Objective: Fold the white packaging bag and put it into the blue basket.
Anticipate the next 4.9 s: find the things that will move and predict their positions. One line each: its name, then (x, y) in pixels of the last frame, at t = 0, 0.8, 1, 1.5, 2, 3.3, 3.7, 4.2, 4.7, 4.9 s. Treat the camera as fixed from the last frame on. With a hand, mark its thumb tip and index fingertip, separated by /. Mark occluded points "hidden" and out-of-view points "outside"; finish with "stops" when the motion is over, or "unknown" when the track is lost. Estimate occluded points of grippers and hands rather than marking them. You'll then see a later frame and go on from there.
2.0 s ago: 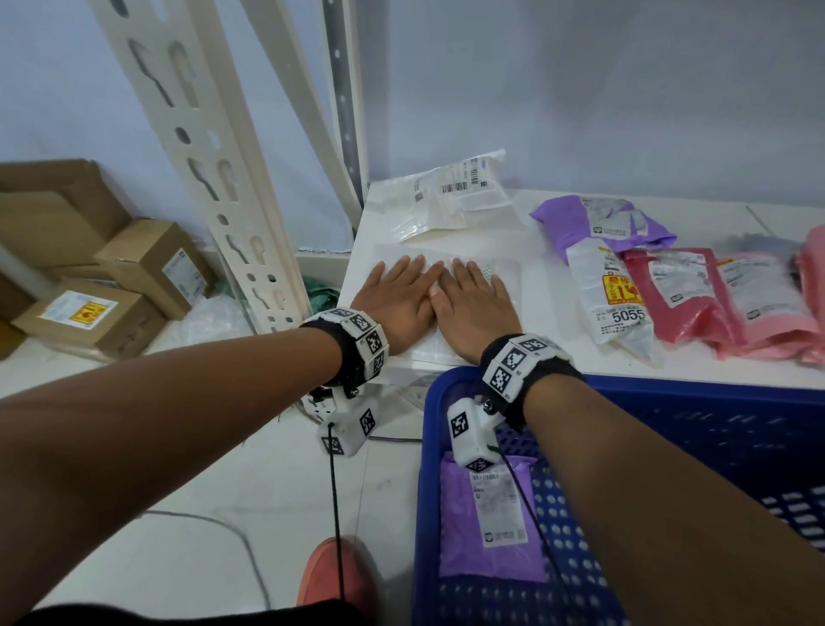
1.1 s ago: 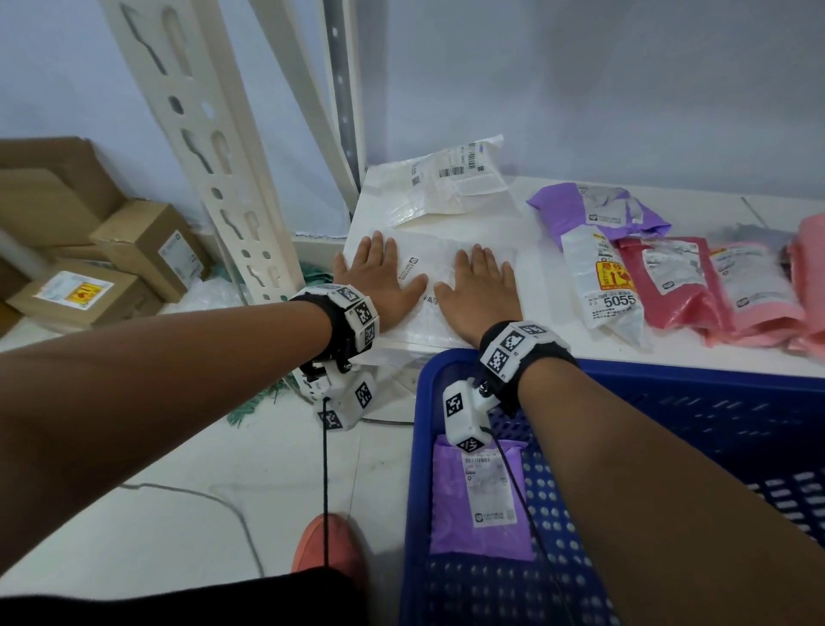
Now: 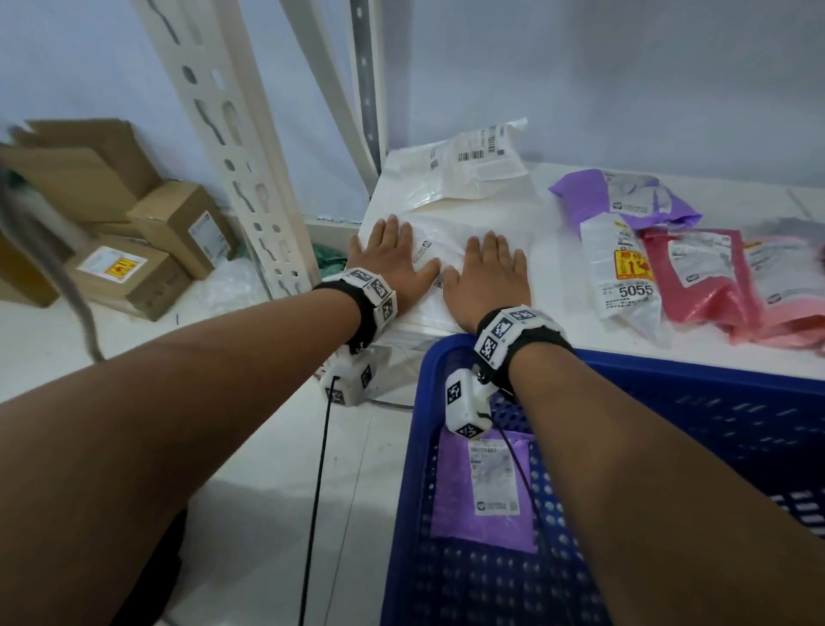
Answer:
white padded packaging bag: (438, 272) (447, 266) (463, 266) (486, 261) (489, 262) (480, 260) (479, 267) (469, 275) (529, 309) (586, 413)
left hand: (437, 260)/(404, 221) (443, 254)/(407, 218) (451, 259)/(414, 226) (472, 249)/(437, 232) (473, 245)/(442, 227) (471, 253)/(449, 220) (472, 275)/(466, 233) (434, 279)/(383, 223) (443, 265)/(444, 255) (482, 365)/(487, 351)
right hand: (452, 267)/(478, 236) (458, 265)/(478, 234) (475, 261)/(488, 231) (489, 260)/(505, 230) (490, 258)/(507, 229) (488, 265)/(509, 231) (490, 265)/(509, 233) (539, 288)/(537, 298) (602, 334)/(588, 316) (651, 424)/(627, 410)

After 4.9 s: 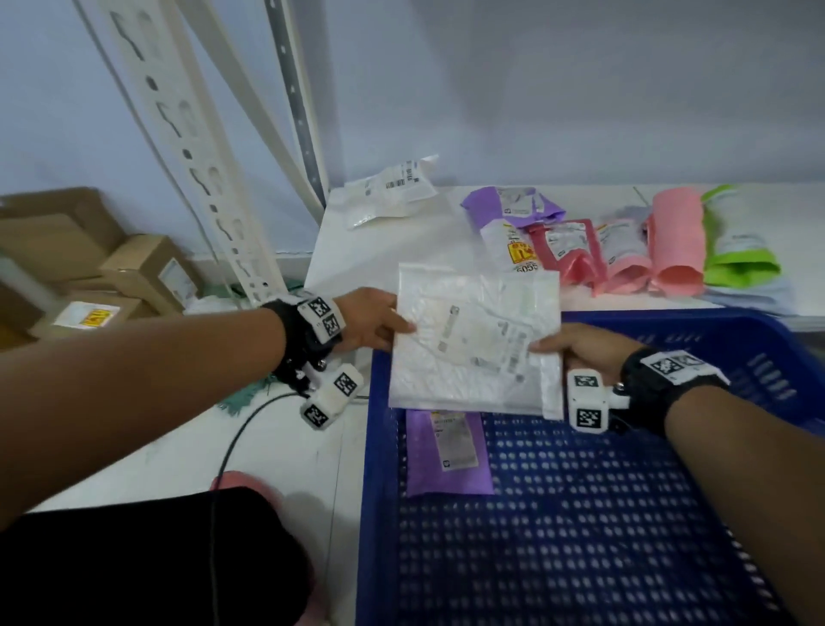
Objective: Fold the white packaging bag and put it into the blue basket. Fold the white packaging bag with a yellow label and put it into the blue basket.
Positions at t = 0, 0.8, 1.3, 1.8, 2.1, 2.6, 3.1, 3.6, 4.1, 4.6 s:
white padded packaging bag: (477, 341) (480, 444) (474, 452) (474, 459) stops
left hand: (413, 330)/(417, 322) (443, 451)/(428, 424) (442, 438)/(430, 422) (484, 365)/(473, 369) (488, 309)/(475, 312) (474, 188)/(465, 187) (470, 205)/(459, 206) (435, 197)/(434, 193) (495, 49)/(496, 19) (549, 101)/(539, 87)
right hand: (533, 351)/(519, 347) (528, 453)/(535, 454) (516, 446)/(521, 446) (505, 409)/(509, 423) (494, 339)/(499, 352) (513, 241)/(507, 258) (490, 251)/(484, 270) (505, 243)/(499, 264) (591, 158)/(566, 188) (607, 116)/(592, 138)

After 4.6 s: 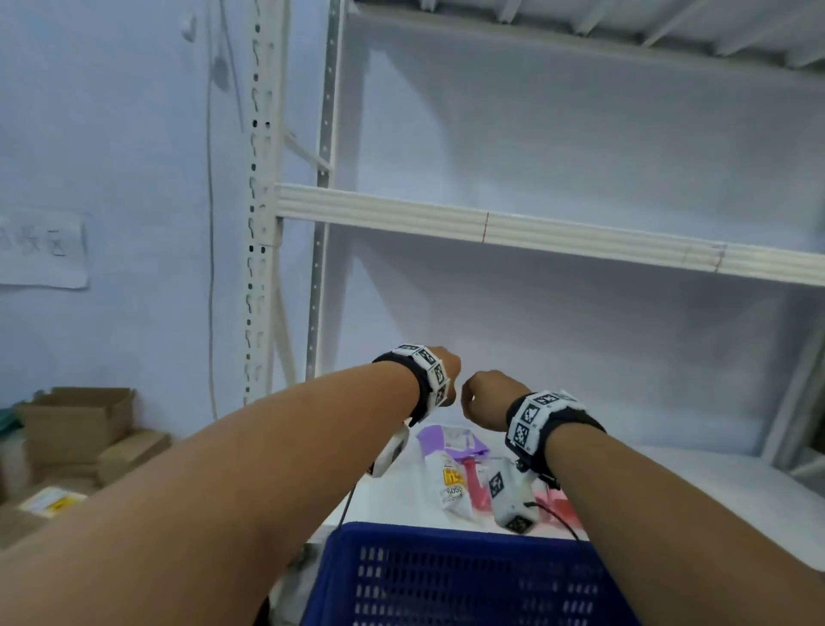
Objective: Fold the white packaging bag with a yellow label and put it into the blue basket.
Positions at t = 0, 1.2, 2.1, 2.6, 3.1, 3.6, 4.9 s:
white bag with yellow label: (450, 484) (411, 485) (410, 496) (389, 499) (399, 500) (398, 501) (393, 493)
left hand: (440, 390)/(436, 384) (382, 517)/(400, 492) (377, 516)/(378, 480) (380, 507)/(373, 479) (381, 508)/(373, 480) (380, 508)/(372, 480) (369, 493)/(362, 473)
right hand: (471, 399)/(468, 408) (401, 515)/(414, 503) (362, 490)/(368, 482) (396, 491)/(404, 468) (426, 492)/(436, 471) (419, 496)/(429, 479) (414, 495)/(428, 479)

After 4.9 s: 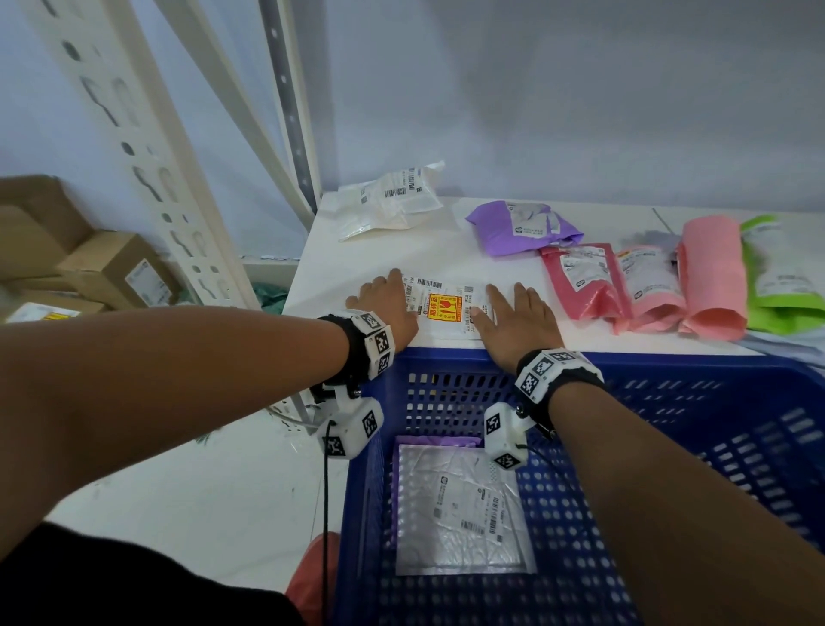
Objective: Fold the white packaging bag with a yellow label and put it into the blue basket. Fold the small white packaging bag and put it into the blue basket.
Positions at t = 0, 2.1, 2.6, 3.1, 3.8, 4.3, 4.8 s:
white bag with yellow label: (446, 307) (471, 496) stops
left hand: (411, 308)/(398, 281) (425, 469)/(431, 436) (464, 341)/(447, 359) (382, 266)/(369, 257) (358, 255)/(358, 242) (384, 280)/(377, 250) (383, 271)/(369, 251)
right hand: (476, 309)/(493, 284) (521, 469)/(534, 481) (488, 410)/(505, 430) (482, 311)/(486, 323) (443, 288)/(445, 249) (436, 250)/(433, 213) (435, 235)/(434, 213)

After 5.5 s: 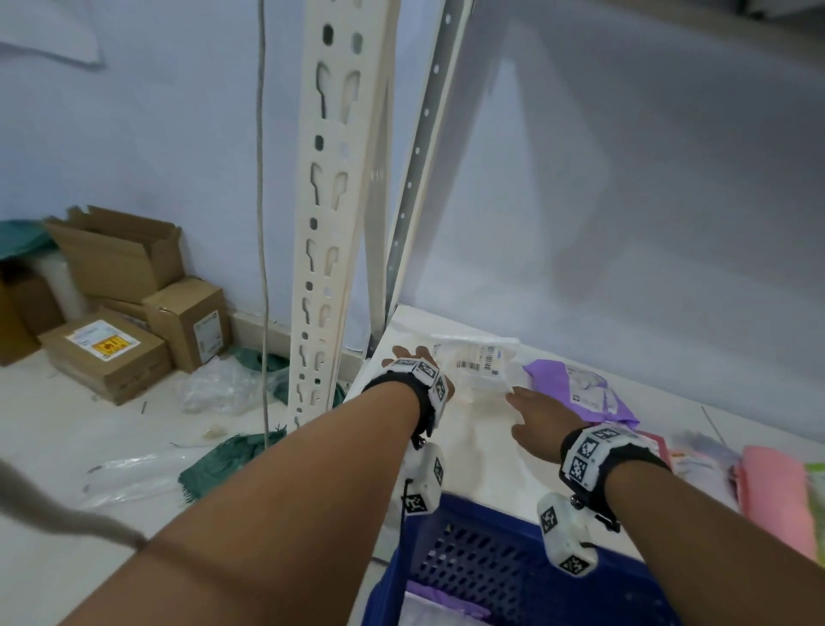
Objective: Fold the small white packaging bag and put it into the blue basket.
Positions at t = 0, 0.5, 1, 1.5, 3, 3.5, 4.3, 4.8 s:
small white packaging bag: (470, 363) (468, 403) (468, 420) (441, 428) (468, 426) (450, 422) (440, 430) (440, 433)
left hand: (433, 388)/(425, 362) (420, 407)/(413, 378) (399, 436)/(399, 412) (402, 412)/(398, 396) unknown
right hand: (516, 421)/(505, 391) (531, 445)/(508, 434) (538, 455)/(542, 463) (471, 399)/(474, 396) (383, 411)/(397, 392) (424, 413)/(432, 391) (451, 420)/(466, 392) (451, 424)/(464, 398)

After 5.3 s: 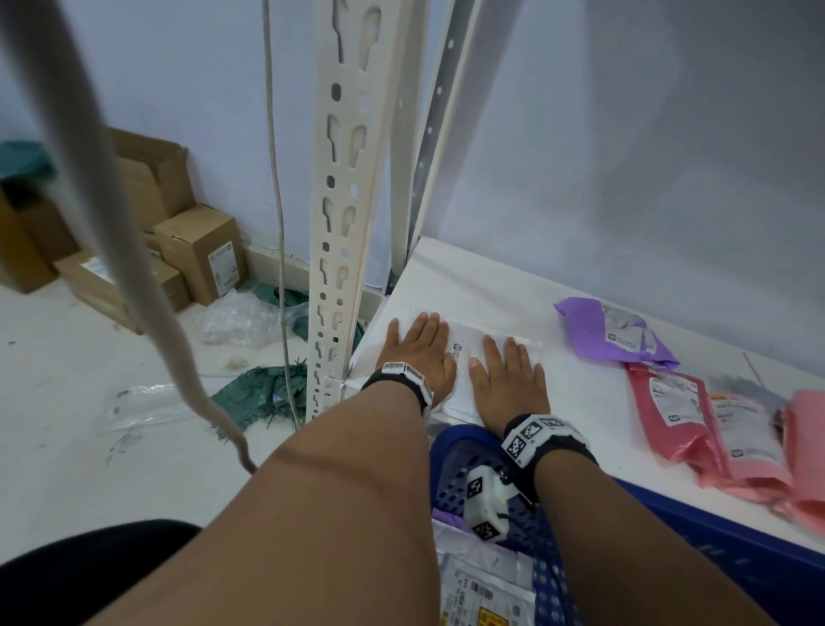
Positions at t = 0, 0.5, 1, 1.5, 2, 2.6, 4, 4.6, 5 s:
small white packaging bag: (464, 368) (466, 363) (472, 363) (489, 369) (483, 369) (483, 360) (508, 361) (487, 377) (487, 374)
left hand: (448, 352)/(441, 318) (466, 360)/(441, 320) (466, 361)/(466, 330) (485, 379)/(480, 339) (484, 378)/(477, 337) (481, 375)/(480, 338) (484, 396)/(475, 352) (472, 379)/(473, 344) (478, 382)/(475, 342)
right hand: (477, 361)/(491, 335) (473, 364)/(487, 338) (474, 364)/(486, 338) (496, 372)/(506, 343) (495, 358)/(500, 335) (491, 360)/(501, 338) (486, 394)/(509, 367) (499, 377)/(505, 353) (500, 373)/(509, 348)

